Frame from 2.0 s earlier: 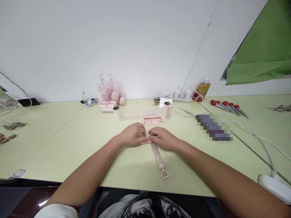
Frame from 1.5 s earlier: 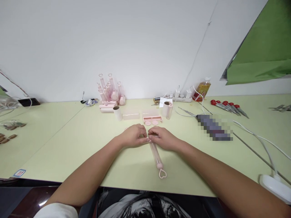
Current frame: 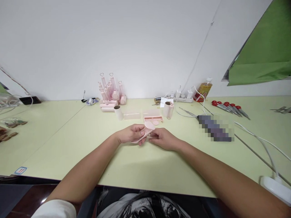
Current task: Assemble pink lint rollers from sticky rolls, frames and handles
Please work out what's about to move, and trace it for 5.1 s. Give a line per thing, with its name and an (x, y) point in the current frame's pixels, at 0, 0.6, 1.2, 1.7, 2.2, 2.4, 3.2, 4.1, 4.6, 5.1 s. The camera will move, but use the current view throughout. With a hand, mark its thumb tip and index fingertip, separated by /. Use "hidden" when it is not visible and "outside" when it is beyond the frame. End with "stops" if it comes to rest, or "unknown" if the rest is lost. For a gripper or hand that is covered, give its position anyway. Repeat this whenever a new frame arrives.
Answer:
pink roller frame: (143, 133) hidden (133, 121) (135, 121) (130, 121) stops
clear handle with pink heart loop: (152, 136) (155, 135) (154, 131) (154, 133) (153, 133) (153, 133) (149, 132) (146, 134) (147, 134) (141, 133)
left hand: (147, 133)/(146, 137) (146, 138)/(145, 142) (132, 120)/(133, 121) (133, 122)/(134, 120) (137, 129)/(136, 130) (136, 129)/(136, 129) (148, 128)/(146, 126) (150, 136)/(146, 138) (155, 139)/(151, 140) (143, 128)/(141, 126)
right hand: (150, 140)/(151, 140) (154, 135)/(158, 137) (152, 137)/(161, 137) (151, 137)/(158, 138) (151, 137)/(158, 138) (152, 137)/(157, 138) (147, 138)/(150, 140) (149, 132)/(154, 140) (151, 133)/(155, 141) (155, 128)/(158, 138)

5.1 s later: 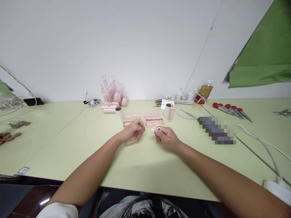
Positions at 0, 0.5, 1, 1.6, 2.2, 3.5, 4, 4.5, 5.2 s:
clear handle with pink heart loop: (142, 134) (142, 135) (145, 128) (149, 135) (121, 107) (120, 114) (120, 115) (120, 115) hidden
pink roller frame with heart handle: (110, 107) (110, 107) (110, 107) (110, 107) (110, 107) (110, 107) (110, 107) (111, 106) (128, 110)
white sticky roll: (110, 111) (110, 111) (110, 111) (110, 111) (110, 111) (110, 111) (110, 111) (112, 111) (137, 112)
left hand: (144, 129)/(142, 127) (142, 120)/(138, 119) (141, 116)/(135, 116) (153, 143)/(150, 141) (128, 113)/(122, 116) (123, 119)/(120, 118) (115, 120)/(113, 121) (112, 106)/(109, 106) (128, 110)/(126, 111)
right hand: (155, 130)/(158, 139) (150, 141)/(154, 147) (151, 134)/(156, 141) (155, 131)/(160, 138) (151, 134)/(158, 139) (151, 135)/(156, 140) (150, 136)/(155, 140) (151, 135)/(154, 140) (149, 136)/(149, 125)

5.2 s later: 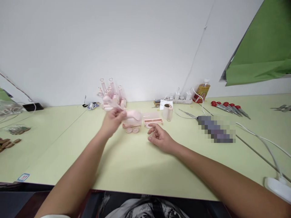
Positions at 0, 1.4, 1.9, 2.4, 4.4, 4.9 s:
pink roller frame with heart handle: (125, 113) (153, 116) (155, 114) (155, 115) (152, 121) (152, 120)
clear plastic roller cover: (133, 117) (160, 125) (159, 125) (159, 124) (156, 127) (156, 126)
white sticky roll: (133, 116) (158, 122) (159, 120) (160, 120) (162, 127) (162, 125)
left hand: (126, 112)/(124, 114) (137, 116)/(139, 115) unknown
right hand: (148, 138)/(148, 127) (160, 123)/(155, 125) (159, 123)/(154, 125) (159, 123)/(155, 125) (155, 125)/(153, 127) (155, 125)/(153, 127)

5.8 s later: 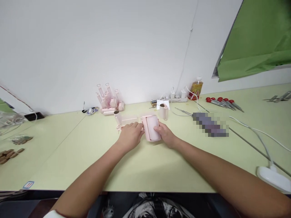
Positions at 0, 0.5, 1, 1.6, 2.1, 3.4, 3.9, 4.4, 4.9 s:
pink roller frame with heart handle: (145, 128) (119, 118) (121, 120) (128, 124) (120, 119) (125, 121) (136, 132) (140, 139) (140, 151)
clear plastic roller cover: (156, 129) (153, 124) (141, 137) (140, 136) (140, 131) stops
white sticky roll: (153, 128) (123, 112) (125, 112) (135, 117) (123, 114) (129, 116) (144, 129) (150, 135) (147, 139)
left hand: (141, 132)/(142, 129) (122, 122)/(121, 122) (125, 123)/(124, 125) (131, 127)/(132, 125) (124, 122)/(123, 126) (129, 124)/(128, 127) (137, 136)/(138, 133) (139, 135)/(139, 131) (141, 140)/(136, 136)
right hand: (152, 127)/(150, 128) (152, 126)/(152, 122) (147, 140)/(143, 132) (147, 137)/(143, 128) (146, 134)/(145, 126) (147, 133)/(145, 124) (149, 130)/(146, 123) (147, 139)/(143, 131) (145, 145)/(141, 137)

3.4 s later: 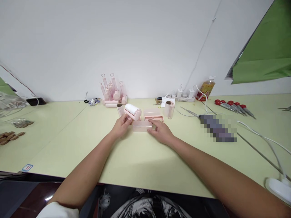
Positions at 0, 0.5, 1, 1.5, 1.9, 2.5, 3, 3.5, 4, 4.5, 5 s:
pink roller frame with heart handle: (129, 115) (140, 128) (144, 136) (143, 148) (142, 147) (138, 148) (140, 140) (111, 144) (103, 133) stops
white sticky roll: (132, 110) (148, 126) (154, 132) (149, 136) (148, 135) (147, 135) (154, 124) (155, 124) (150, 131) (149, 137) (148, 138)
pink round end cap: hidden hidden hidden hidden hidden hidden (148, 116) (148, 118) (141, 128) (139, 135) (137, 137)
left hand: (131, 118)/(131, 121) (139, 131)/(141, 129) (142, 131)/(142, 127) (144, 136)/(139, 131) (141, 137)/(135, 131) (145, 135)/(134, 130) (146, 128)/(144, 125) (119, 132)/(128, 130) (132, 125)/(134, 121) (137, 138)/(143, 133) (135, 139)/(141, 135)
right hand: (149, 129)/(148, 121) (153, 127)/(150, 119) (149, 136)/(146, 127) (147, 142)/(143, 133) (145, 140)/(142, 133) (143, 139)/(140, 133) (151, 127)/(152, 121) (153, 128)/(152, 121) (148, 135)/(145, 128) (147, 141)/(143, 135) (146, 142)/(143, 136)

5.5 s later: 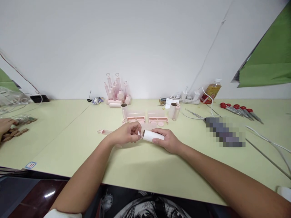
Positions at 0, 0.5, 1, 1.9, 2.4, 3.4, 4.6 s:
white sticky roll: (153, 137) (155, 132) (154, 133) (148, 126) (148, 127) (146, 122) hidden
pink round end cap: (140, 134) (143, 143) stops
pink round end cap: hidden hidden hidden (158, 132) (158, 133) (156, 137) (151, 144)
left hand: (139, 138)/(140, 135) (142, 143)/(141, 143) (139, 134)/(140, 135) (139, 122)/(137, 126) (140, 122)/(138, 126) (136, 119)/(135, 123) unknown
right hand: (152, 140)/(149, 135) (154, 135)/(152, 131) (153, 136)/(151, 131) (159, 132)/(150, 128) (158, 133)/(150, 129) (155, 138)/(150, 130) (151, 146)/(146, 145)

